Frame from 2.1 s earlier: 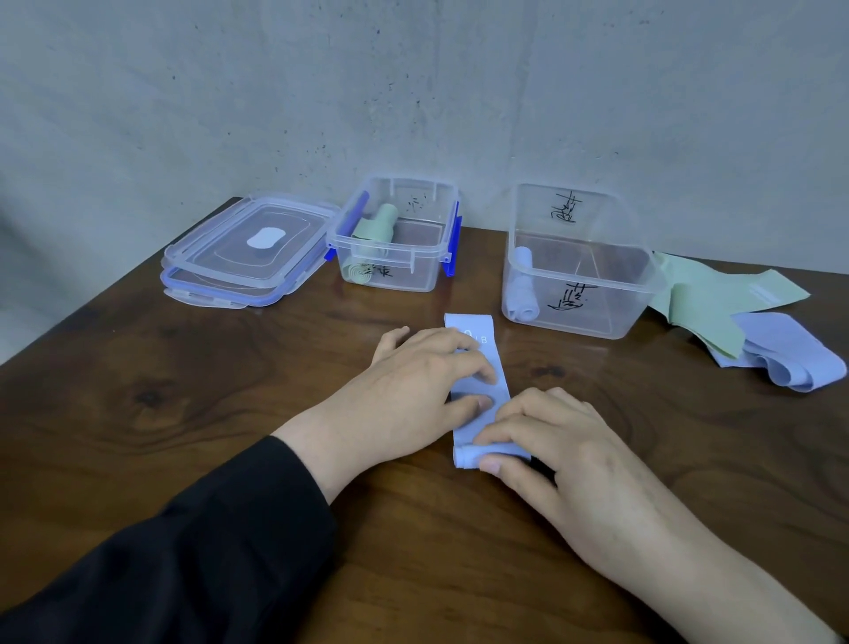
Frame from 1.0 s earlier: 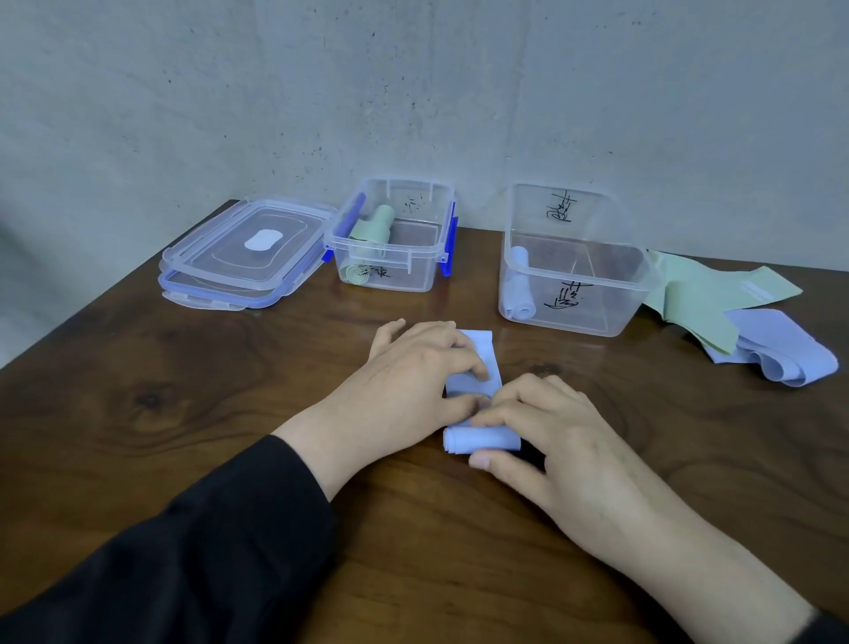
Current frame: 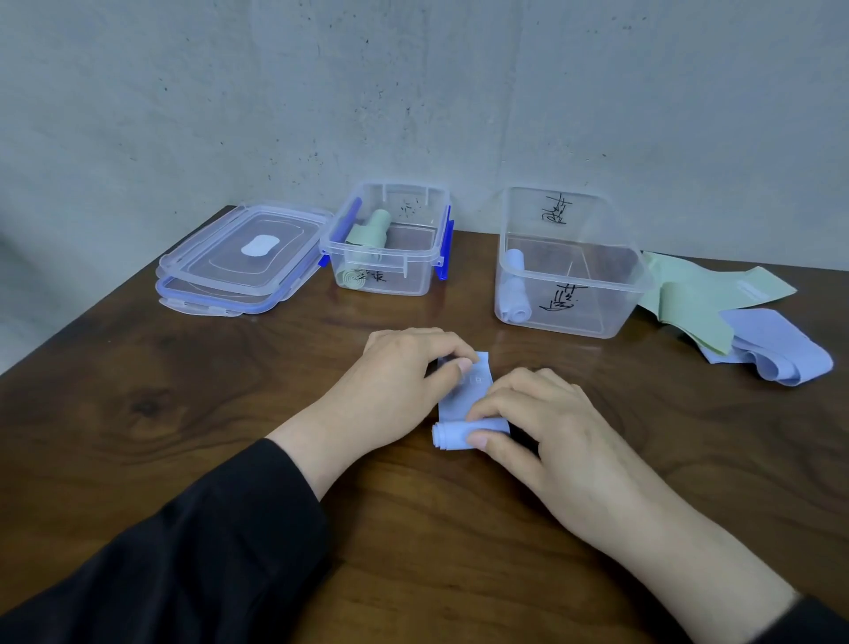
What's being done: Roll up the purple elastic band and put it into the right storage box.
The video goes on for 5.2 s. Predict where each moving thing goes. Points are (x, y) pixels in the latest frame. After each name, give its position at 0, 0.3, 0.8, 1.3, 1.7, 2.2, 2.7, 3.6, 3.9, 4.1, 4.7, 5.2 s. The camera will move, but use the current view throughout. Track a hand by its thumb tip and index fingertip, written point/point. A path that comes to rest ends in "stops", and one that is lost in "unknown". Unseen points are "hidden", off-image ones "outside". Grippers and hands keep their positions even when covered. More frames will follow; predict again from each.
purple elastic band: (467, 420) (468, 411) (457, 392) (462, 363) (461, 352) (467, 333) (444, 366) (484, 320) (485, 323) (478, 328) (486, 332) (479, 316)
left hand: (464, 360)/(475, 370) (466, 345)/(479, 362) (458, 324)/(479, 340) (444, 333)/(448, 342) (449, 369)/(457, 343) (479, 358)/(473, 343) (467, 396)/(472, 379) (466, 340)/(478, 315) (463, 331)/(479, 300) (462, 325)/(481, 302) (473, 339)/(494, 305) (469, 319)/(468, 315)
right hand: (469, 442)/(465, 427) (467, 431)/(462, 408) (469, 397)/(467, 392) (451, 392)/(467, 323) (459, 376)/(458, 336) (468, 352)/(465, 307) (445, 403)/(417, 348) (482, 357)/(497, 328) (475, 368)/(505, 339) (476, 370)/(500, 325) (466, 379)/(481, 306) (479, 357)/(478, 315)

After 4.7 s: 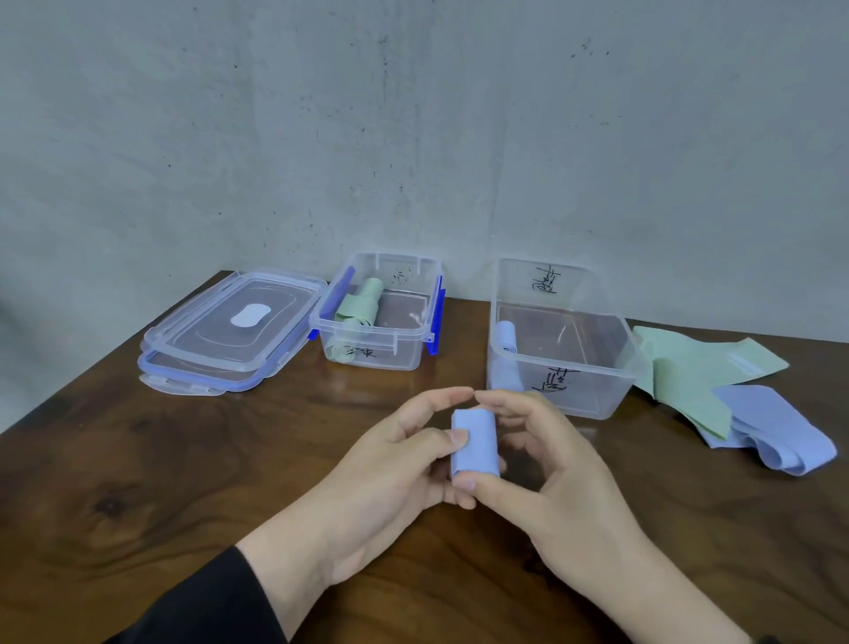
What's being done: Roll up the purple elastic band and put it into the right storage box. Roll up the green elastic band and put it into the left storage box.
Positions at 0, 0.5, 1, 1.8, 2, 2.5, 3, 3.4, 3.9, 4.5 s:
purple elastic band: (475, 444) (466, 428) (531, 345) (510, 308) (505, 308) stops
left hand: (463, 435)/(484, 396) (458, 417)/(458, 410) (479, 382)/(494, 378) (515, 361)/(510, 314) (515, 362)/(510, 316) (519, 363)/(510, 315) (522, 365)/(504, 306) (488, 337)/(487, 300) (544, 380)/(527, 417) (567, 471)/(564, 481)
right hand: (455, 484)/(470, 405) (468, 462)/(468, 414) (539, 389)/(540, 357) (507, 316)/(506, 315) (502, 316)/(499, 310) (506, 310)/(499, 298) (501, 307)/(498, 293) (528, 252)/(534, 266) (552, 399)/(535, 428) (701, 413)/(727, 365)

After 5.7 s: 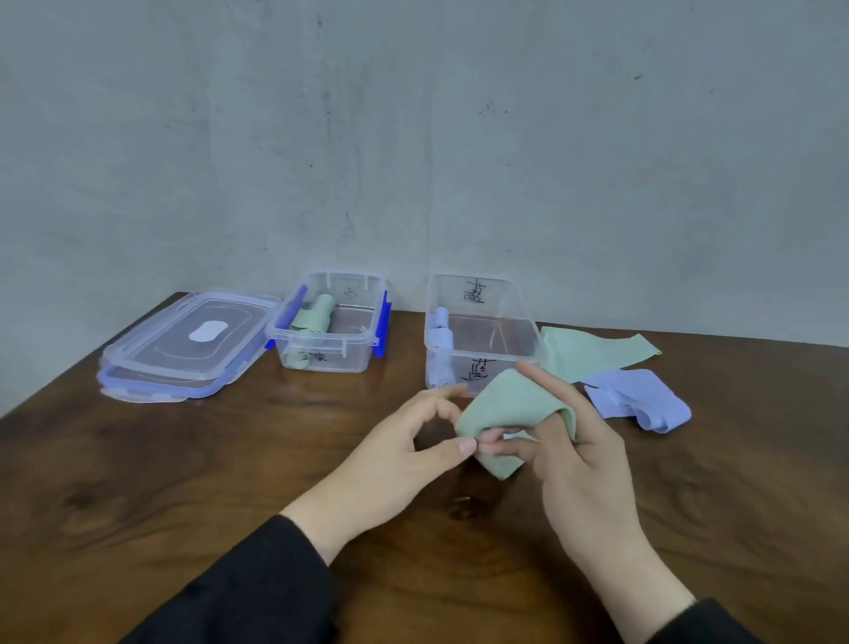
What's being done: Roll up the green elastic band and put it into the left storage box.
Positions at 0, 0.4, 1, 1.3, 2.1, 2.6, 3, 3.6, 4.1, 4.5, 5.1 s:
green elastic band: (515, 402) (437, 425) (431, 479) (448, 455) (415, 457) (404, 542) (400, 532) (412, 508) (408, 494) stops
left hand: (473, 439)/(474, 428) (377, 416)/(390, 393) (333, 444)/(339, 430) (329, 473)/(352, 448) (295, 427)/(307, 441) (386, 485)/(402, 494) (375, 486)/(390, 451) (368, 450)/(386, 431) (393, 557)/(399, 522) outside (391, 643)/outside
right hand: (542, 407)/(517, 369) (543, 399)/(521, 363) (523, 470)/(504, 460) (535, 425)/(522, 437) (531, 440)/(535, 419) (451, 486)/(451, 462) (400, 475)/(396, 428) (416, 444)/(417, 456) outside outside outside

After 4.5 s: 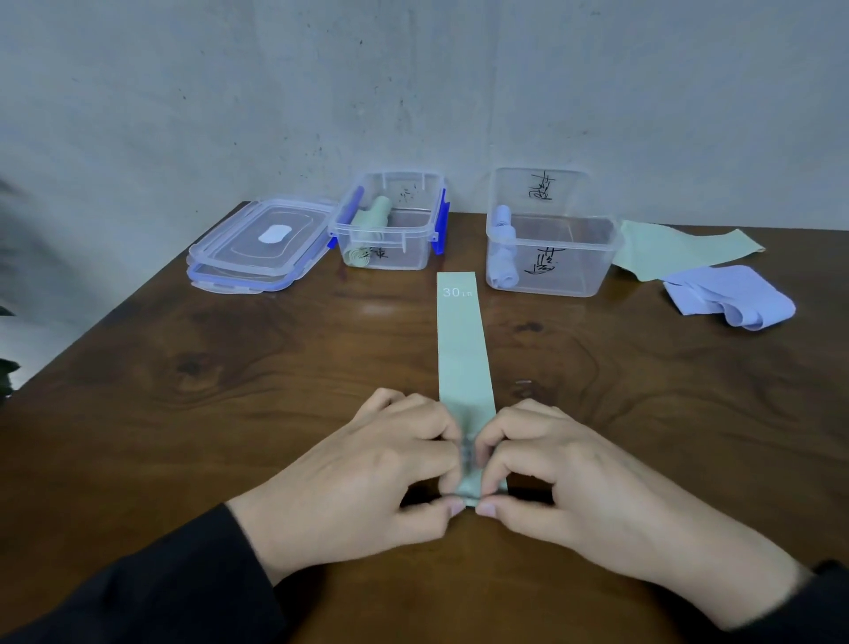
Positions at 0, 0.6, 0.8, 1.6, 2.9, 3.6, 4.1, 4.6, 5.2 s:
green elastic band: (466, 385) (465, 383) (465, 381) (464, 377) (463, 373) (462, 363) (463, 356) stops
left hand: (465, 499)/(441, 495) (459, 484)/(451, 487) (462, 500)/(449, 486) (454, 471)/(454, 476) (460, 462)/(457, 446) (457, 438)/(459, 428) (453, 426)/(458, 414) (455, 366)/(477, 362) (458, 349)/(458, 355)
right hand: (477, 511)/(487, 510) (480, 488)/(479, 494) (478, 499)/(473, 492) (477, 477)/(464, 471) (479, 450)/(469, 440) (479, 432)/(468, 429) (469, 423)/(464, 413) (467, 416)/(457, 402) (465, 406)/(451, 393)

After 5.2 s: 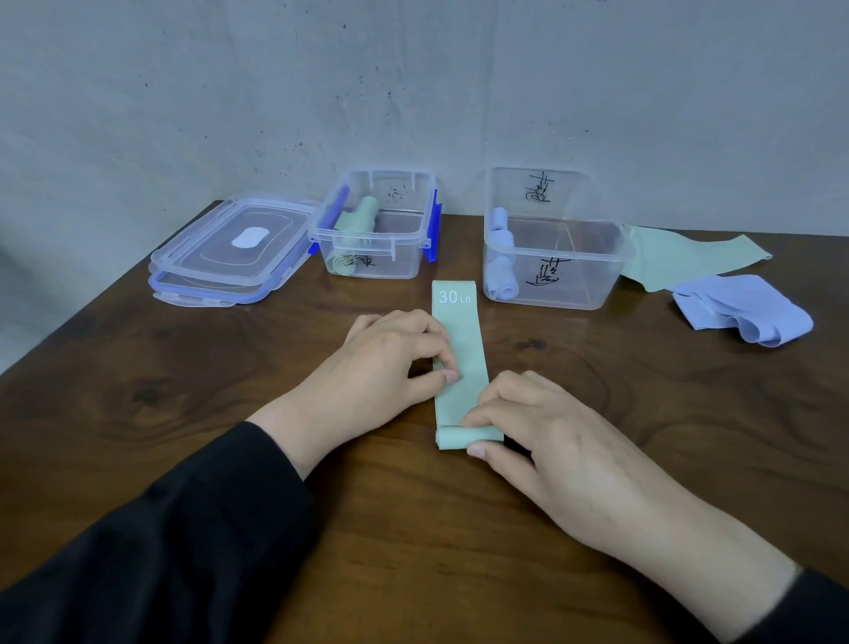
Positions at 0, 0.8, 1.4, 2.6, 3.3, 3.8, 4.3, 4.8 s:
left hand: (455, 373)/(455, 379) (454, 372)/(454, 376) (444, 363)/(458, 360) (448, 363)/(458, 351) (447, 360)/(459, 347) (432, 346)/(454, 353) (411, 332)/(454, 337) (410, 331)/(450, 329)
right hand: (466, 444)/(449, 427) (465, 429)/(447, 413) (458, 427)/(444, 418) (453, 419)/(440, 396) (445, 412)/(433, 392) (444, 406)/(437, 378) (444, 394)/(438, 364) (447, 386)/(438, 360)

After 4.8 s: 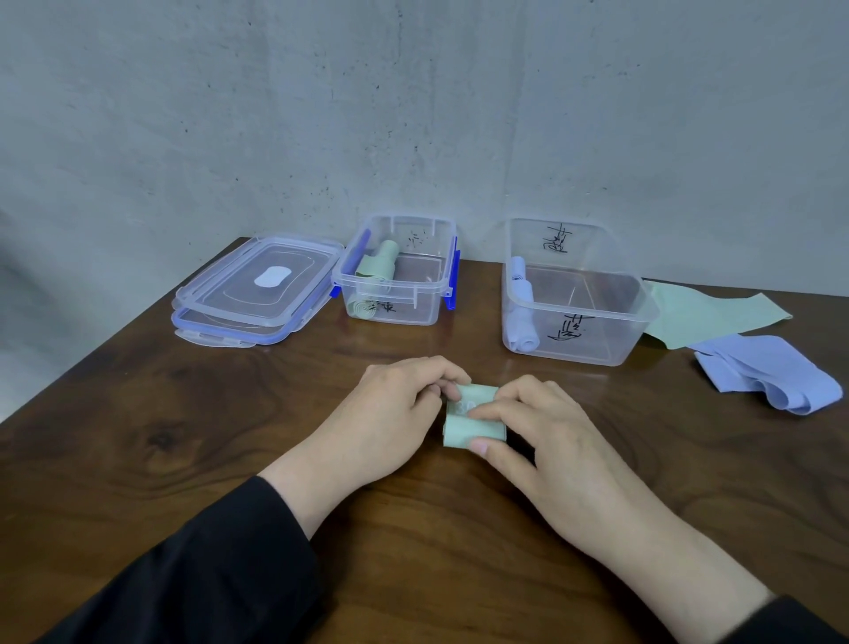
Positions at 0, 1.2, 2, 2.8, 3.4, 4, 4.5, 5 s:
green elastic band: (474, 425) (480, 381) (470, 392) (479, 392) (410, 242) (406, 286) (417, 308) (412, 307)
left hand: (432, 383)/(473, 383) (472, 390)/(476, 356) (471, 405)/(484, 365) (482, 406)/(494, 367) (390, 299)/(394, 286) (381, 293)/(372, 278) stops
right hand: (470, 446)/(460, 415) (477, 397)/(484, 343) (466, 415)/(458, 399) (484, 411)/(471, 387) (407, 256)/(406, 225) (406, 294)/(398, 287) (410, 285)/(403, 294) (405, 281)/(406, 289)

